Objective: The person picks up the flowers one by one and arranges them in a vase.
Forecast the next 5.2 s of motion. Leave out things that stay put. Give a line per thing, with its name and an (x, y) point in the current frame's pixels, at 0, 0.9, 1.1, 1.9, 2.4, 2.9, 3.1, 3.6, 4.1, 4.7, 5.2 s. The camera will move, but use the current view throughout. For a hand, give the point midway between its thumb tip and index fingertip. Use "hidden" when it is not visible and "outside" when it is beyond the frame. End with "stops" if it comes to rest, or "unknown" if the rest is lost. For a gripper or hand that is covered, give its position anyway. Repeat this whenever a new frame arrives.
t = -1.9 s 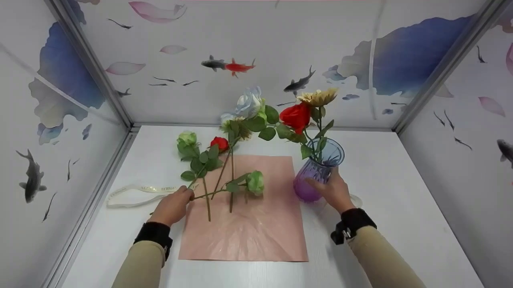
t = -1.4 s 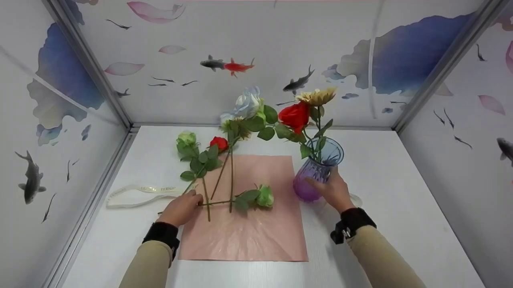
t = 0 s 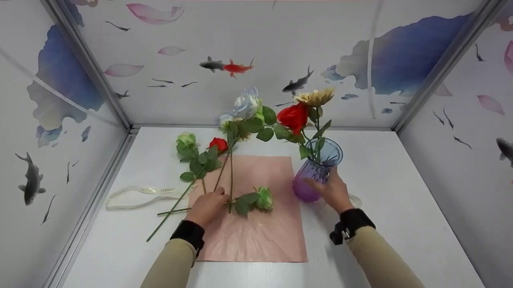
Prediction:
large green rose: (240, 202) (240, 204) (240, 203) (244, 183) (243, 174) (242, 162) (239, 159) (227, 152) (209, 147) (214, 147) (220, 144)
left hand: (230, 201) (231, 204) (230, 203) (234, 186) (236, 176) (232, 167) (230, 163) (226, 162) (226, 158) (238, 155) (247, 153)

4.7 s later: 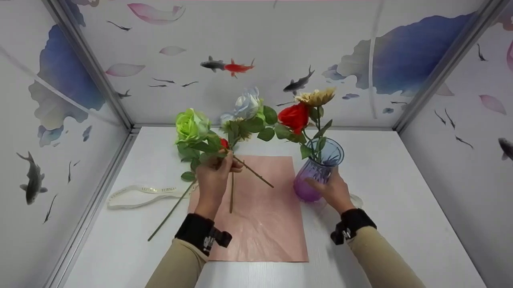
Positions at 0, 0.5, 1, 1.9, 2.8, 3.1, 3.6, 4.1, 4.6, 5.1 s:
large green rose: (215, 146) (221, 144) (225, 139) (237, 134) (269, 137) (274, 139) (281, 140) (279, 137) (280, 136) (279, 131)
left hand: (239, 155) (248, 153) (256, 149) (268, 139) (296, 145) (299, 146) (305, 148) (305, 147) (307, 148) (303, 144)

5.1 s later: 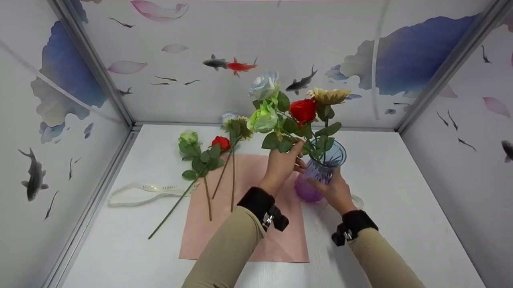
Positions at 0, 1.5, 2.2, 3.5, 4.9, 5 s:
large green rose: (281, 130) (287, 125) (291, 136) (295, 140) stops
left hand: (306, 144) (308, 147) (297, 158) (240, 166) (235, 197) (234, 196)

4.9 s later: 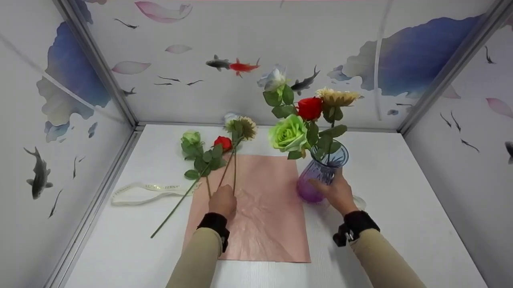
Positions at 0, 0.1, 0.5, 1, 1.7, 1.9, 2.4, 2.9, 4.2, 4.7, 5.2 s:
pale blue rose: (236, 152) (236, 152) (236, 152) (235, 149) (235, 139) (239, 136) (243, 138) (246, 143) (249, 169) (247, 177) (245, 169)
yellow sunflower: (232, 152) (232, 152) (233, 152) (234, 151) (244, 154) (255, 158) (256, 161) stops
left hand: (237, 197) (236, 196) (232, 197) (229, 195) (225, 192) (223, 192) (223, 192) (221, 196) (206, 207) (201, 209) (200, 210)

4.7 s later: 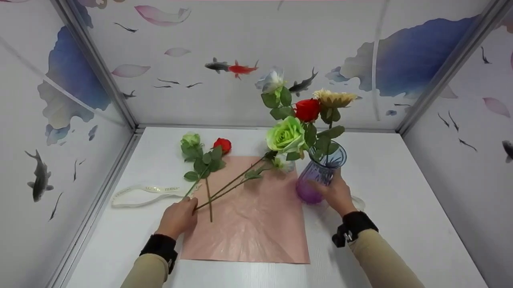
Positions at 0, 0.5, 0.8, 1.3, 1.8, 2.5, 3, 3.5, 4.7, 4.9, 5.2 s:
pale blue rose: (246, 178) (245, 170) (237, 159) (224, 142) (208, 127) (212, 109) (219, 97) (243, 88) (278, 71) (272, 71) (276, 76)
left hand: (201, 210) (200, 211) (201, 210) (205, 204) (211, 194) (230, 184) (256, 178) (284, 170) (310, 144) stops

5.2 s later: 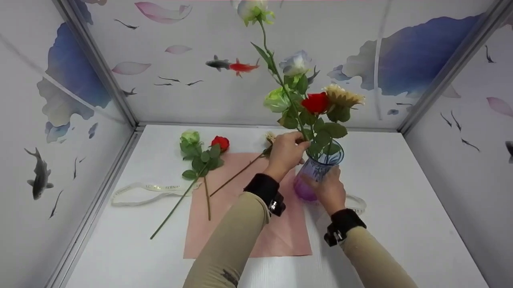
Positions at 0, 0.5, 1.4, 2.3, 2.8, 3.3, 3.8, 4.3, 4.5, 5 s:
pale blue rose: (277, 74) (273, 81) (268, 83) (284, 108) (281, 108) (284, 109) (288, 106) (295, 107) stops
left hand: (313, 145) (312, 151) (314, 154) (318, 144) (318, 139) (313, 141) (312, 141) (310, 150) (311, 155) (281, 164)

